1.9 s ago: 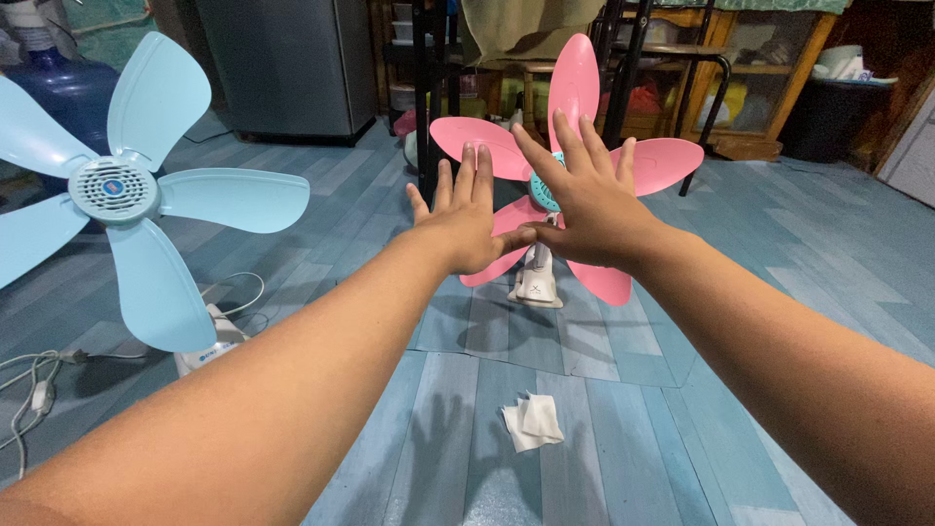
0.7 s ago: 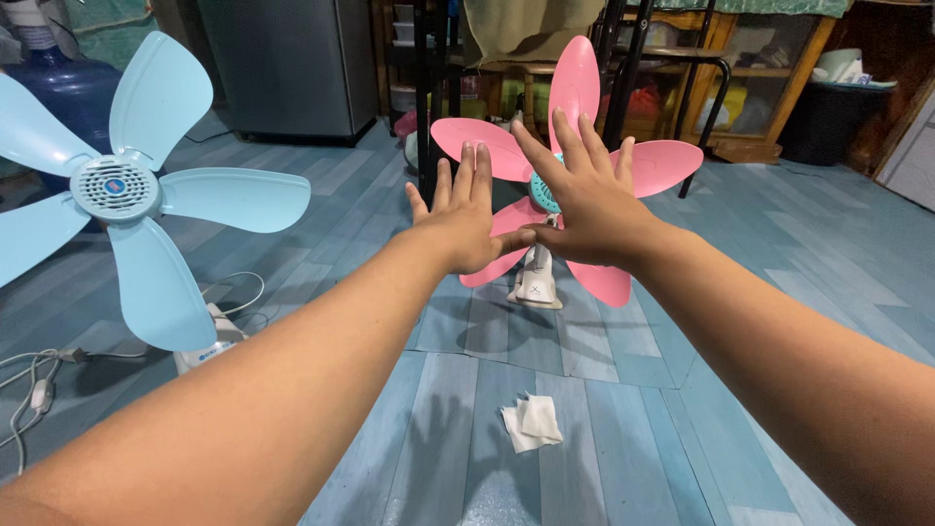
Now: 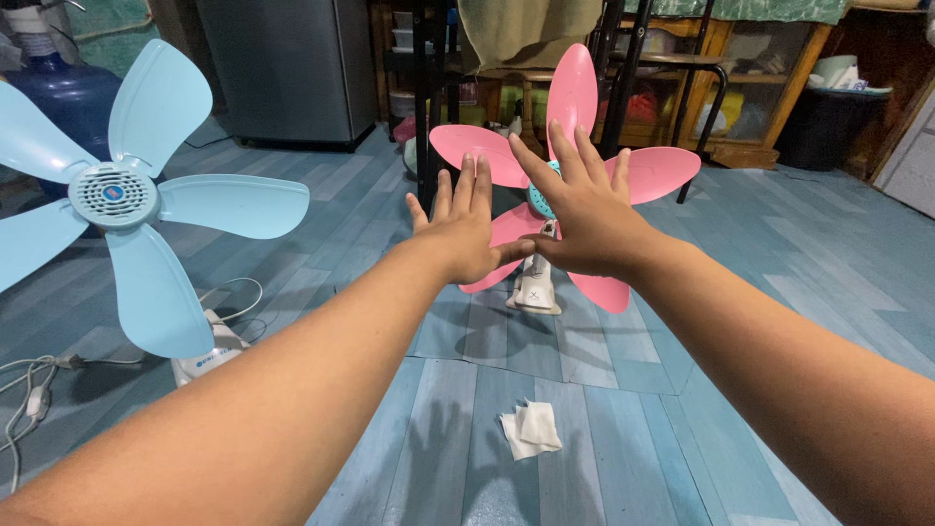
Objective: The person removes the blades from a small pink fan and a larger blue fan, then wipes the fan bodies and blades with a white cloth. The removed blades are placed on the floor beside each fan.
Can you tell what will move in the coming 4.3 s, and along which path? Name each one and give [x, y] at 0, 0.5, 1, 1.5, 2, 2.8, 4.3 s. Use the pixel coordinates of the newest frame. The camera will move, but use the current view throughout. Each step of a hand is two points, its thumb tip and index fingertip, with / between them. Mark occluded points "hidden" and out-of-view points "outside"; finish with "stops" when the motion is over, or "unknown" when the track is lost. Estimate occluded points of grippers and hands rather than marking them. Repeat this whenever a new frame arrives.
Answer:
small pink fan with teal hub: [544, 199] [544, 199] [544, 199] [544, 199] [545, 167] [490, 176] [549, 194]
pink fan blade: [657, 172] [657, 172] [657, 172] [657, 172] [600, 181] [649, 175] [617, 348]
pink fan blade: [573, 95] [573, 95] [573, 95] [573, 95] [573, 95] [459, 137] [531, 133]
pink fan blade: [602, 288] [602, 288] [602, 288] [602, 288] [602, 288] [508, 237] [536, 297]
pink fan blade: [475, 152] [475, 152] [475, 152] [475, 152] [475, 152] [395, 156] [428, 162]
right hand: [511, 259]/[515, 142] [513, 260]/[509, 145] [512, 267]/[508, 156] [641, 196]/[646, 194] [601, 190]/[611, 185] [671, 172]/[674, 181] [631, 355]/[624, 357]

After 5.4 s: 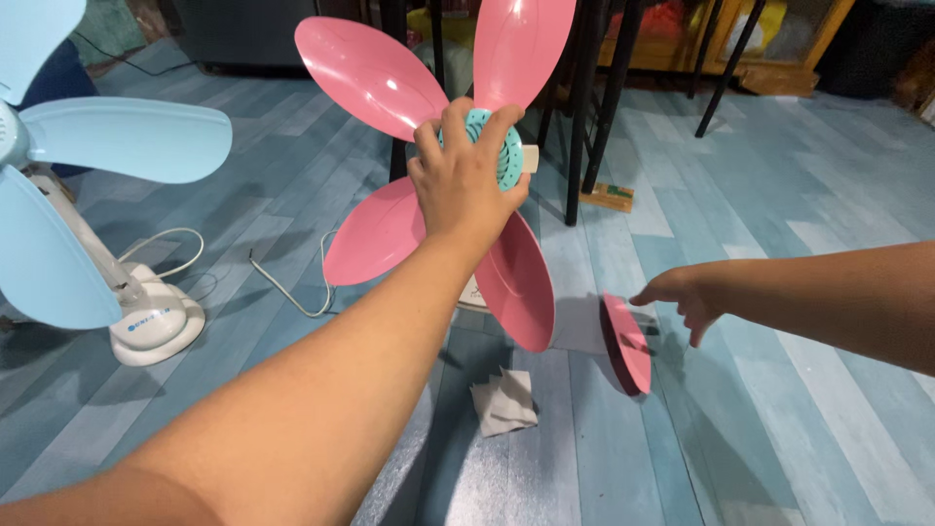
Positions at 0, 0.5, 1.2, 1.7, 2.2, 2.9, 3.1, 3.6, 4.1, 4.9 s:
pink fan blade: [522, 44] [525, 30] [519, 21] [522, 17] [521, 24] [620, 53] [617, 53] [612, 73] [645, 300] [655, 287]
pink fan blade: [517, 282] [512, 283] [519, 282] [507, 280] [499, 291] [484, 298] [486, 295] stops
left hand: [517, 183]/[517, 113] [516, 186]/[518, 117] [515, 190]/[511, 118] [505, 198]/[506, 109] [512, 200]/[504, 119] [510, 197]/[485, 113] stops
right hand: [631, 296]/[659, 290] [605, 87]/[592, 128] [501, 78]/[492, 88] [510, 65]/[503, 70] [514, 59]/[514, 59] [605, 74]/[591, 90] [601, 74]/[587, 98] [601, 112]/[594, 127] [658, 289]/[668, 295] [644, 232]/[649, 240]

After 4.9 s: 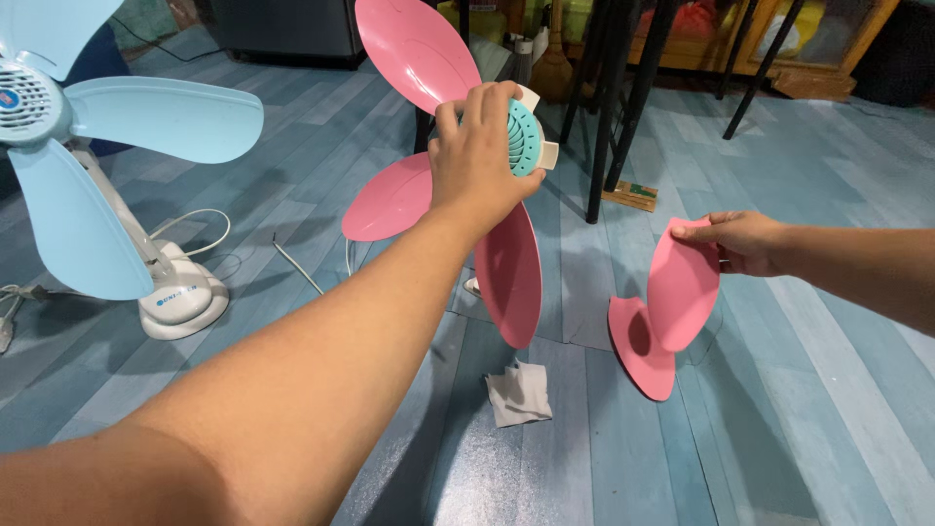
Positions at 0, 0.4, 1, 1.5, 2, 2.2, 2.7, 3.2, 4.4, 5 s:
pink fan blade: [682, 285] [660, 335] [648, 359] stops
pink fan blade: [508, 275] [508, 274] [511, 274] [545, 263] [617, 204] [621, 219] [626, 219] [618, 225] [627, 221] [639, 210]
pink fan blade: [416, 51] [415, 54] [421, 59] [394, 80] [358, 163] [356, 161] [361, 158] [360, 154] [370, 157] [370, 174]
left hand: [536, 180]/[519, 93] [535, 178]/[519, 92] [537, 179]/[520, 92] [549, 158]/[507, 83] [558, 107]/[488, 51] [563, 154]/[500, 72] [546, 158]/[511, 92] [533, 205]/[530, 76] [514, 198]/[546, 139] [517, 201]/[545, 133]
right hand: [672, 229]/[676, 238] [636, 282]/[642, 290] [639, 251]/[671, 241] [560, 206]/[527, 210] [550, 178]/[544, 180] [552, 178]/[551, 176] [548, 168]/[542, 168] [541, 182]/[545, 173] [563, 187]/[558, 181] [566, 172]/[575, 172]

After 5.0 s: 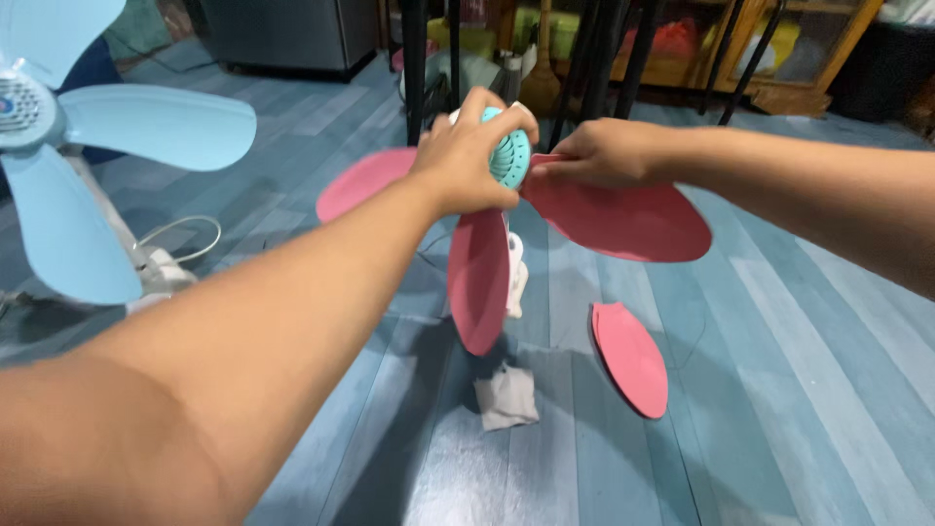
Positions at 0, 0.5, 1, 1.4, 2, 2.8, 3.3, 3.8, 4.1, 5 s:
small pink fan with teal hub: [500, 150] [509, 152] [507, 147] [501, 146] [504, 151] [499, 156] [524, 170] [517, 163] [513, 159] [518, 148]
pink fan blade: [619, 215] [618, 228] [606, 218] [615, 215] [613, 206] [550, 268] [511, 281] [541, 279] [557, 271] [545, 263]
pink fan blade: [365, 183] [368, 170] [360, 170] [359, 176] [363, 188] [393, 97] [461, 55] [416, 84] [398, 95] [423, 87]
left hand: [505, 207]/[529, 143] [506, 209]/[537, 150] [512, 206]/[534, 143] [509, 198]/[530, 144] [509, 204]/[528, 140] [354, 75]/[305, 91] [437, 47]/[421, 31] [428, 115]/[405, 122] [513, 197]/[505, 218] [517, 156]/[538, 162]
right hand: [550, 179]/[559, 180] [550, 191]/[553, 190] [533, 198]/[546, 179] [537, 181]/[529, 175] [532, 182]/[532, 172] [526, 230]/[519, 235] [516, 249]/[512, 266] [529, 206]/[523, 210] [531, 201]/[521, 207] [523, 203]/[522, 209]

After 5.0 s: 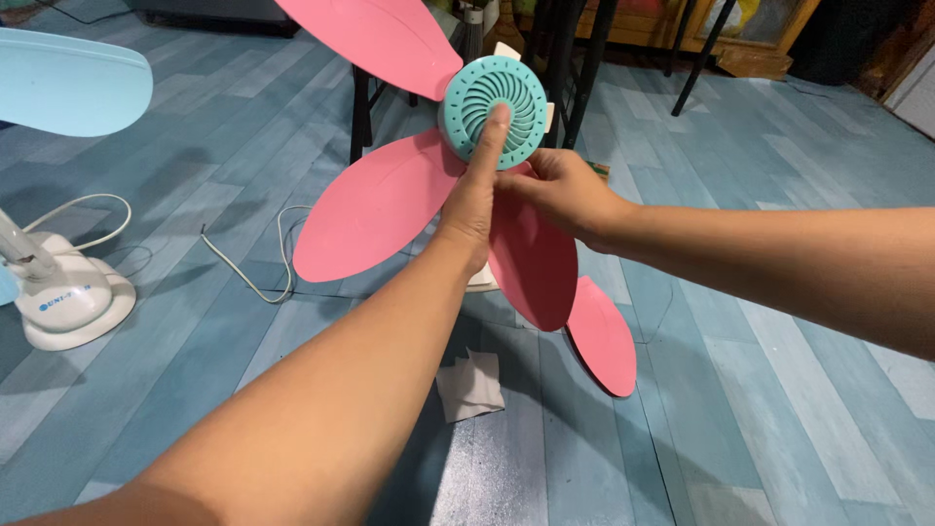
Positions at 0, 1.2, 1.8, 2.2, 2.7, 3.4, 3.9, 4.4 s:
small pink fan with teal hub: [495, 114] [494, 117] [502, 113] [480, 123] [474, 114] [468, 112] [470, 105] [478, 124]
pink fan blade: [532, 256] [622, 355] stops
pink fan blade: [377, 35] [404, 38] [471, 29] [606, 193] [561, 233] [607, 206] [609, 188] [594, 223]
left hand: [496, 124]/[518, 132] [499, 118]/[517, 137] [501, 113]/[507, 139] [460, 89]/[448, 96] [503, 95]/[435, 60] [490, 87]/[446, 83] [489, 78]/[448, 80] [501, 103]/[445, 86]
right hand: [502, 181]/[500, 187] [597, 256]/[616, 245] [523, 123]/[522, 108] [547, 149]/[549, 151] [503, 174]/[493, 171] [518, 157]/[504, 154] [522, 153]/[512, 149] [521, 174]/[510, 172]

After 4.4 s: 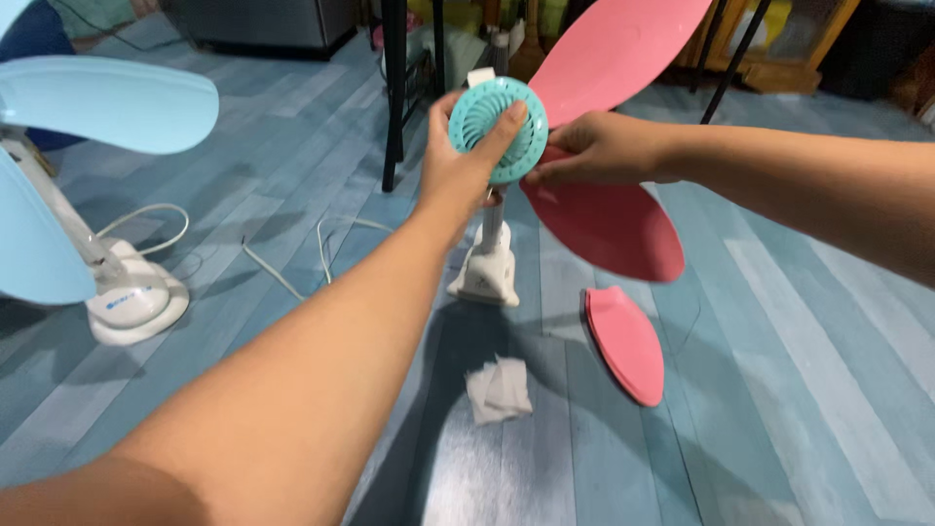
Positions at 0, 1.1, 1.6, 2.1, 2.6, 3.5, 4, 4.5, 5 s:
pink fan blade: [605, 224] [607, 220] [595, 222] [593, 231] [596, 236] [593, 230] [592, 227] [593, 227] [573, 233]
left hand: [518, 112]/[467, 97] [526, 138]/[466, 125] [517, 135]/[520, 142] [499, 120]/[525, 141] [501, 121]/[515, 133] [500, 118]/[511, 125] [492, 115]/[519, 119] [499, 115]/[515, 118] [491, 127]/[509, 130]
right hand: [536, 177]/[526, 176] [535, 168]/[525, 172] [540, 176]/[534, 179] [528, 194]/[526, 194] [519, 182]/[514, 186] [518, 180]/[511, 183] [519, 167]/[510, 165] [524, 167]/[517, 169] [521, 171]/[505, 166]

